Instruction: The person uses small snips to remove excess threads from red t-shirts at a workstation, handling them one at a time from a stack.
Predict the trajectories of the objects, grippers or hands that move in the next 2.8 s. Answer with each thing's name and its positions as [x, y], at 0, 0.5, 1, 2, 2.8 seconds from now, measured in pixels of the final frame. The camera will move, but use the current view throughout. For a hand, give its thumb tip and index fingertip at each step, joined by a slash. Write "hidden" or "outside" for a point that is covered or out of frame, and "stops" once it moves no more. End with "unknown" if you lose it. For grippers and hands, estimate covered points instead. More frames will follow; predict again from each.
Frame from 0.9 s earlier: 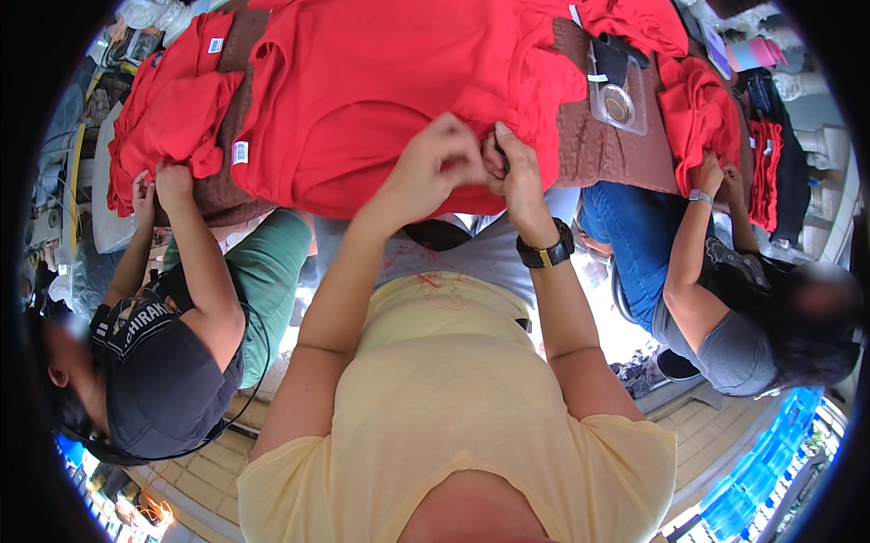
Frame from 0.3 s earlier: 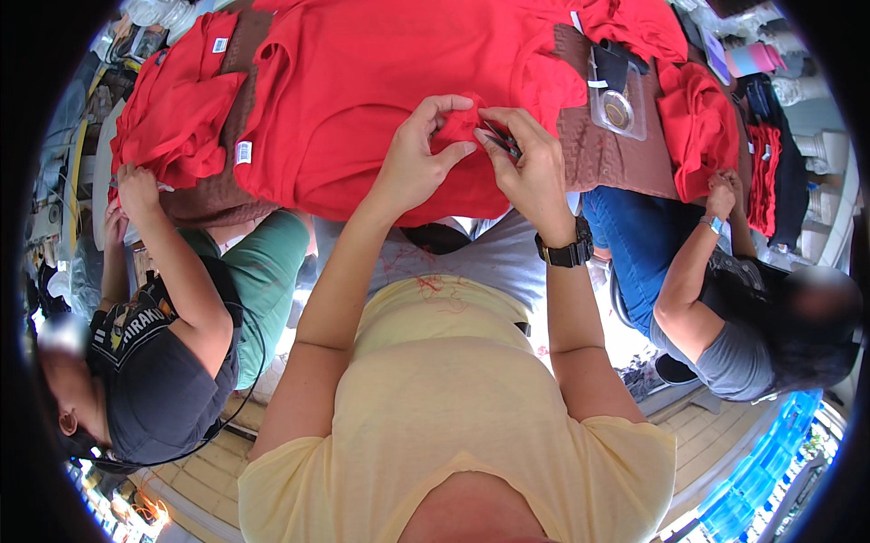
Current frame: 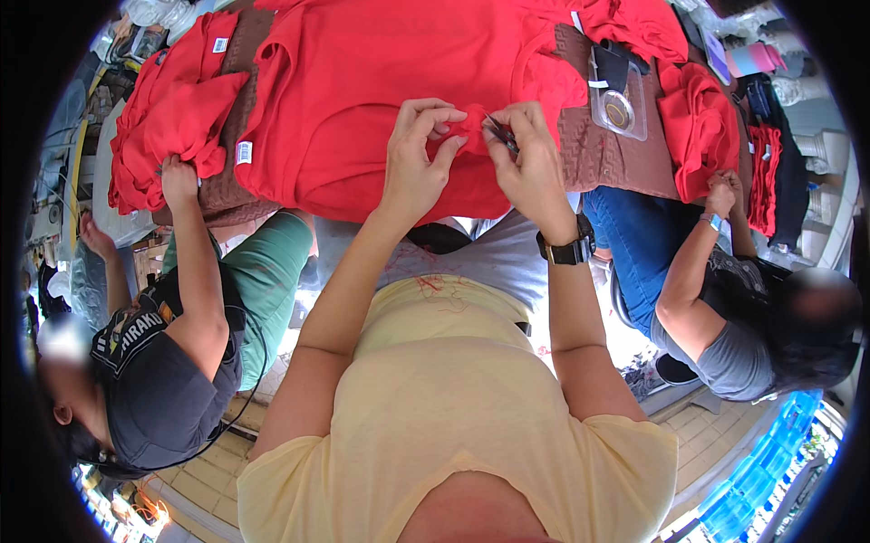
small black thread snips: [502, 134] [490, 145] [504, 144] [518, 150] [473, 164]
left hand: [456, 137]/[459, 114] [453, 134]/[451, 118] [473, 145]/[460, 125] [461, 135]/[461, 135] [458, 142]/[462, 143]
right hand: [494, 139]/[494, 118] [490, 152]/[486, 129] [485, 139]/[487, 133] [492, 135]/[492, 139] [479, 169]/[466, 185]

